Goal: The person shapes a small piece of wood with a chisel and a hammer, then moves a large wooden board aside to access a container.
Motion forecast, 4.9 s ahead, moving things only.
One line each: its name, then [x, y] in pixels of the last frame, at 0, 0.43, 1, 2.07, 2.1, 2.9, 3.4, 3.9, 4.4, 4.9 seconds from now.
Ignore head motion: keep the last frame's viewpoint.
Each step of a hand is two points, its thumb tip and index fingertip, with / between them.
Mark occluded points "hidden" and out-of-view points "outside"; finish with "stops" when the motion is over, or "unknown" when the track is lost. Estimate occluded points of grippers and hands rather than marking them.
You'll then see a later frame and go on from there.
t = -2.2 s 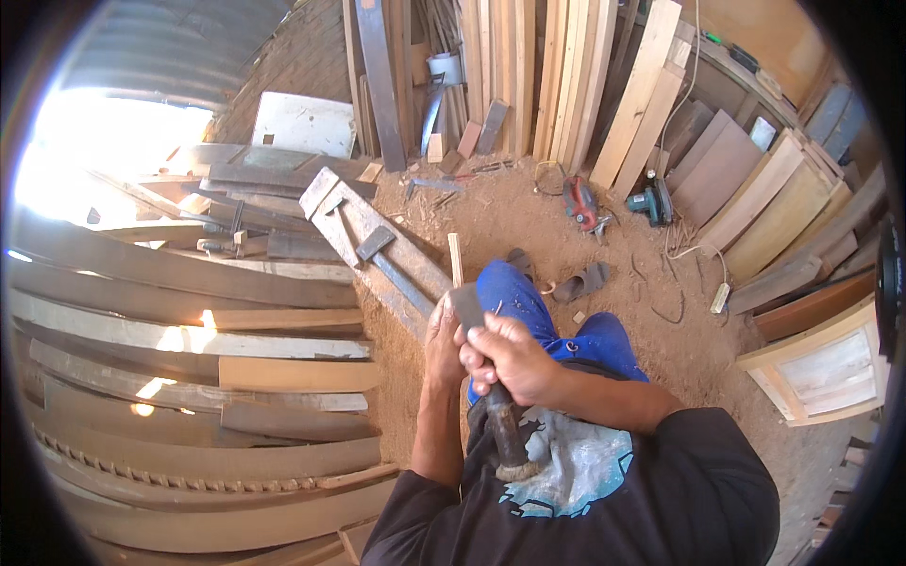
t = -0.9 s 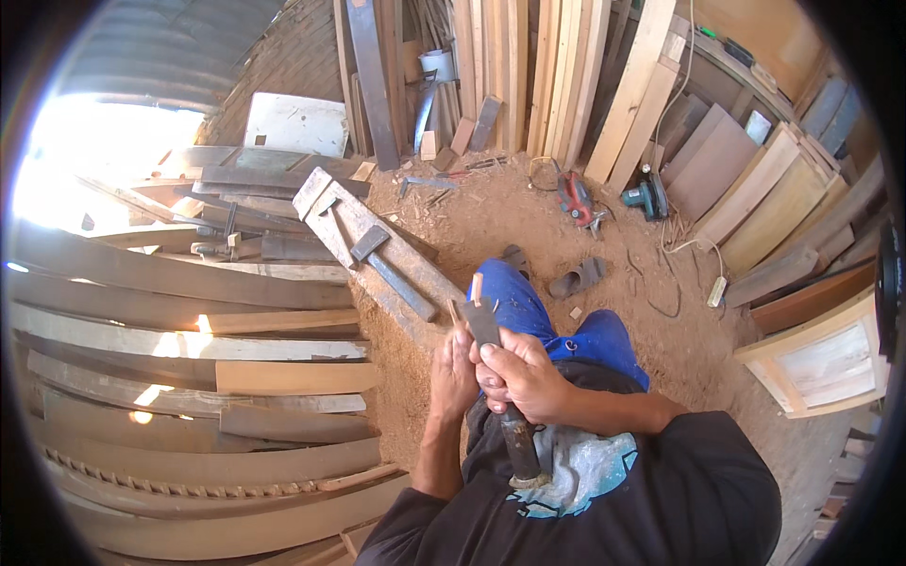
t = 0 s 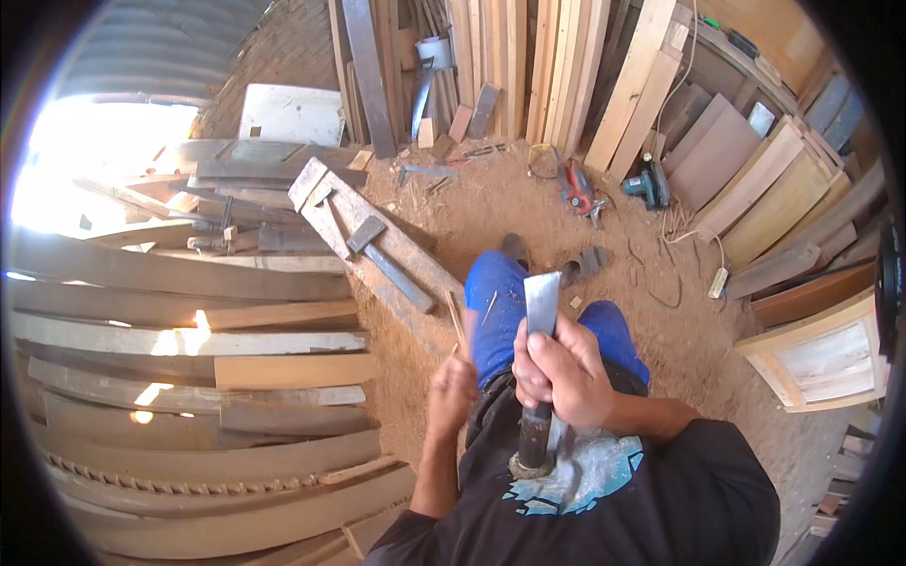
wide metal chisel with dark handle: [538, 376] [492, 392] [546, 362] [482, 387] [486, 388] [503, 365] [576, 364] [543, 295] [534, 288] [489, 383]
thin wooden stick: [469, 340] [455, 275] [468, 352] [446, 276] [446, 279] [442, 292] [489, 378] [488, 302] [487, 297] [468, 256]
left hand: [461, 356]/[476, 369] [435, 293]/[455, 315] [463, 365]/[475, 386] [444, 306]/[443, 294] [441, 311]/[441, 298] [430, 313]/[455, 324] [466, 373]/[479, 390] [480, 325]/[491, 326] [470, 328]/[489, 341] [442, 284]/[461, 299]
right hand: [529, 338]/[518, 345] [465, 344]/[460, 359] [539, 320]/[529, 329] [452, 337]/[446, 350] [454, 340]/[447, 353] [487, 310]/[480, 321] [568, 307]/[556, 324] [503, 278]/[505, 268] [504, 262]/[501, 259] [465, 335]/[457, 342]

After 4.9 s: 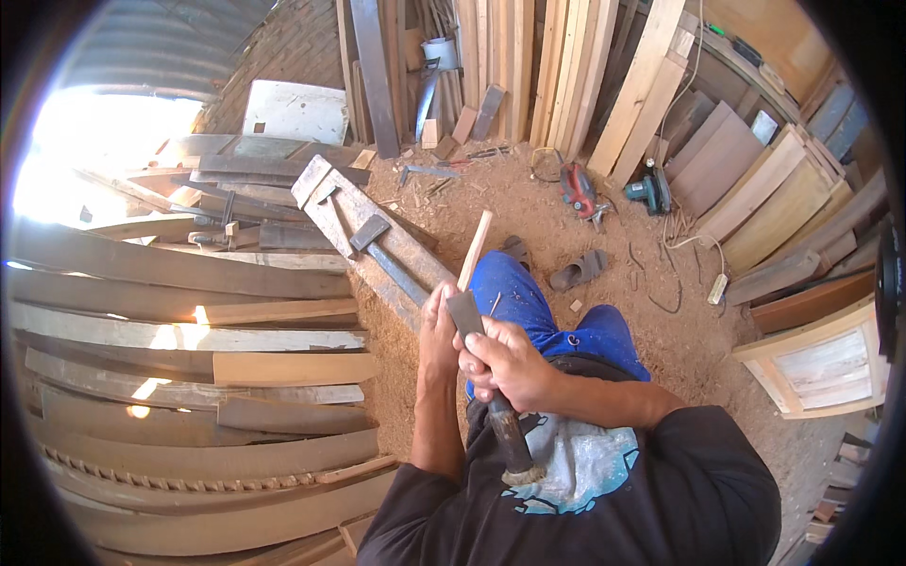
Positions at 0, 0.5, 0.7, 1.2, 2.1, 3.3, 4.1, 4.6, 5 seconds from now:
wide metal chisel with dark handle: [493, 386] [506, 388] [511, 382] [551, 295] [501, 391] [488, 388] [498, 386] [562, 365] [500, 387]
thin wooden stick: [473, 259] [474, 265] [482, 267] [506, 312] [466, 264] [445, 264] [463, 265] [503, 364] [467, 277]
left hand: [447, 287]/[465, 303] [455, 312]/[482, 319] [469, 332]/[486, 341] [498, 336]/[501, 342] [450, 303]/[474, 315] [430, 301]/[455, 306] [444, 301]/[468, 303] [484, 374]/[489, 394] [449, 313]/[471, 325]
right hand: [469, 338]/[461, 345] [488, 341]/[478, 353] [518, 332]/[507, 343] [520, 265]/[520, 268] [481, 345]/[472, 355] [462, 332]/[457, 345] [475, 330]/[469, 342] [555, 317]/[544, 329] [477, 332]/[471, 344]

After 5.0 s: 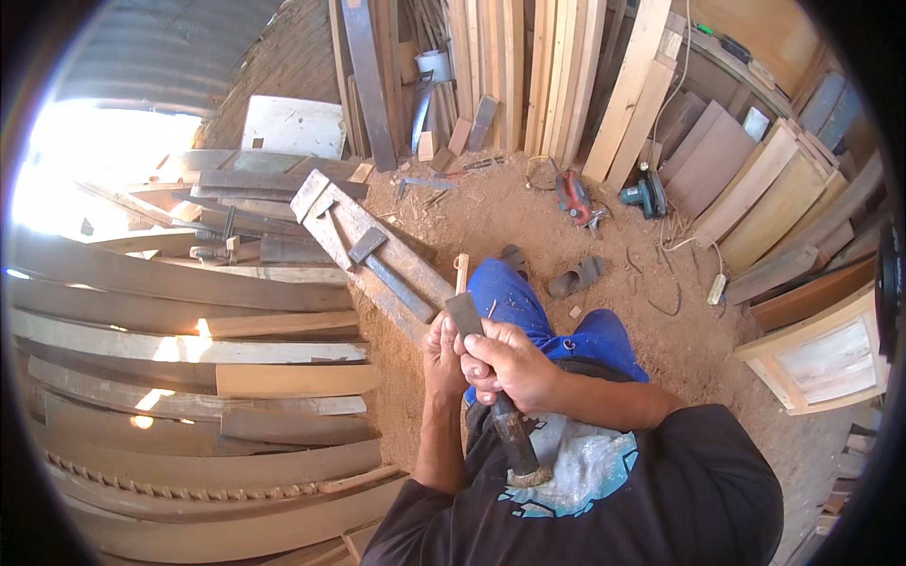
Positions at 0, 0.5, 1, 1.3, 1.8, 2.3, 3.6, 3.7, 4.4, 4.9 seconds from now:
wide metal chisel with dark handle: [495, 389] [560, 350] [497, 388] [512, 389] [498, 376] [507, 386] [538, 374] [560, 367] [552, 359] [503, 391]
thin wooden stick: [462, 283] [463, 363] [469, 280] [478, 314] [447, 269] [480, 283] [506, 348] [486, 360] [464, 353] [476, 296]
left hand: [445, 318]/[467, 330] [462, 382]/[475, 395] [450, 306]/[476, 306] [461, 347]/[479, 362] [437, 301]/[461, 310] [466, 333]/[482, 347] [485, 356]/[494, 370] [476, 370]/[490, 386] [468, 364]/[481, 370] [469, 326]/[484, 319]
right hand: [471, 335]/[466, 347] [553, 300]/[546, 307] [475, 337]/[468, 349] [499, 338]/[490, 353] [478, 318]/[471, 328] [500, 339]/[491, 352] [526, 328]/[514, 338] [557, 319]/[543, 326] [545, 313]/[535, 318] [484, 341]/[475, 349]

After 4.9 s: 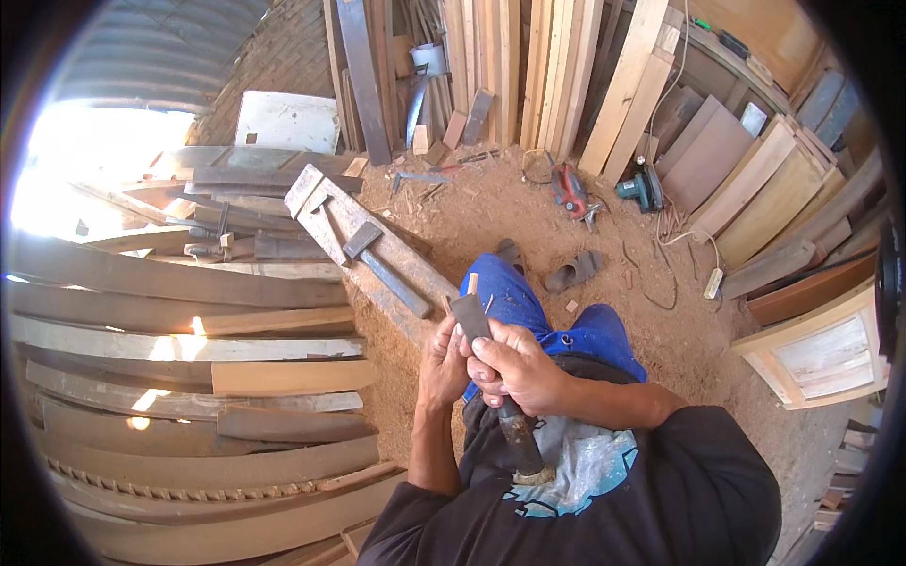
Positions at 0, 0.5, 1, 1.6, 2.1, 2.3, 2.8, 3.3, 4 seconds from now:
wide metal chisel with dark handle: [500, 389] [527, 310] [518, 332] [523, 373] [492, 386] [506, 390] [563, 361] [511, 384] [522, 358]
thin wooden stick: [471, 293] [492, 316] [468, 284] [492, 323] [464, 263] [480, 277] [495, 356] [477, 290] [467, 302]
left hand: [464, 323]/[479, 316] [484, 333]/[501, 331] [459, 302]/[481, 318] [468, 337]/[482, 355] [441, 288]/[463, 302] [456, 305]/[479, 319] [481, 370]/[494, 383] [464, 326]/[478, 334] [449, 326]/[473, 336]
right hand: [480, 339]/[471, 347] [493, 288]/[493, 288] [516, 274]/[504, 274] [513, 327]/[501, 336] [469, 334]/[461, 343] [485, 340]/[478, 349] [558, 312]/[548, 320] [492, 334]/[476, 343] [509, 302]/[501, 310]

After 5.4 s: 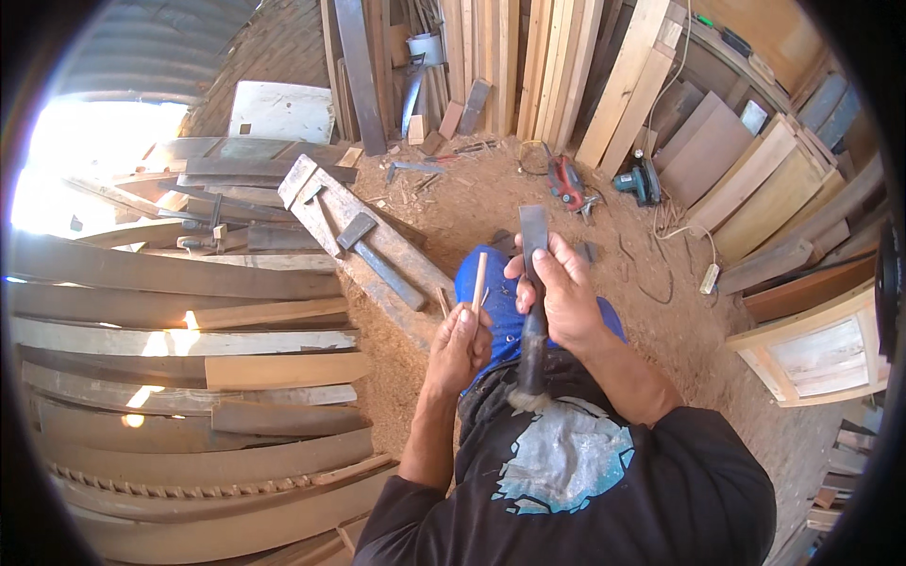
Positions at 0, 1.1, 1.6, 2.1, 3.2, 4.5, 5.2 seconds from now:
wide metal chisel with dark handle: [534, 304] [501, 370] [532, 352] [509, 378] [527, 303] [549, 354] [532, 366]
thin wooden stick: [478, 289] [458, 280] [455, 317] [475, 301] [470, 270] [481, 346] [502, 367]
left hand: [464, 309]/[486, 323] [445, 310]/[465, 317] [454, 340]/[466, 345] [470, 346]/[477, 345] [457, 300]/[482, 319] [470, 366]/[482, 374] [479, 359]/[490, 366]
right hand: [530, 252]/[513, 247] [486, 306]/[480, 315] [525, 297]/[515, 303] [498, 332]/[489, 339] [516, 252]/[504, 253] [543, 299]/[530, 311] [520, 326]/[506, 335]

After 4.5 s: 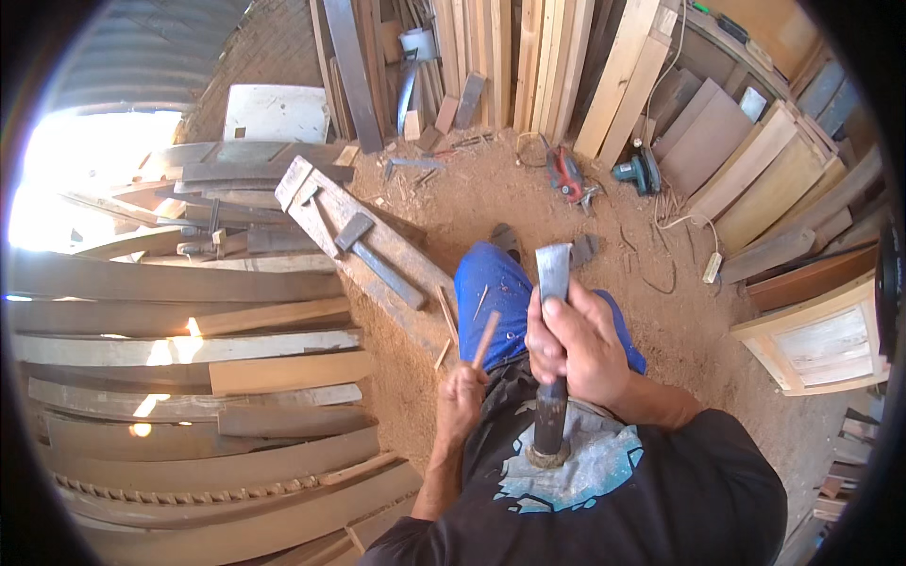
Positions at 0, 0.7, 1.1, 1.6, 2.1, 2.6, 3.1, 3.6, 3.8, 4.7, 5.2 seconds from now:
wide metal chisel with dark handle: [552, 355] [534, 368] [494, 383] [533, 351] [512, 380] [497, 380] [531, 370] [548, 291] [555, 293] [541, 360] [515, 379]
thin wooden stick: [484, 344] [505, 365] [458, 261] [468, 306] [488, 276] [463, 248] [495, 313] [502, 304] [504, 307] [482, 329] [482, 289]
left hand: [473, 364]/[485, 372] [482, 358]/[493, 364] [442, 304]/[456, 291] [455, 331]/[477, 343] [467, 326]/[477, 326] [431, 282]/[462, 292] [475, 335]/[490, 356] [480, 325]/[498, 337] [483, 325]/[506, 341] [467, 351]/[481, 366] [472, 331]/[482, 326]
right hand: [545, 299]/[532, 311] [522, 327]/[508, 337] [463, 328]/[457, 338] [521, 291]/[512, 299] [494, 328]/[484, 340] [471, 327]/[465, 337] [526, 322]/[512, 332] [516, 262]/[517, 262] [520, 262]/[519, 262] [536, 298]/[522, 309] [497, 321]/[489, 333]

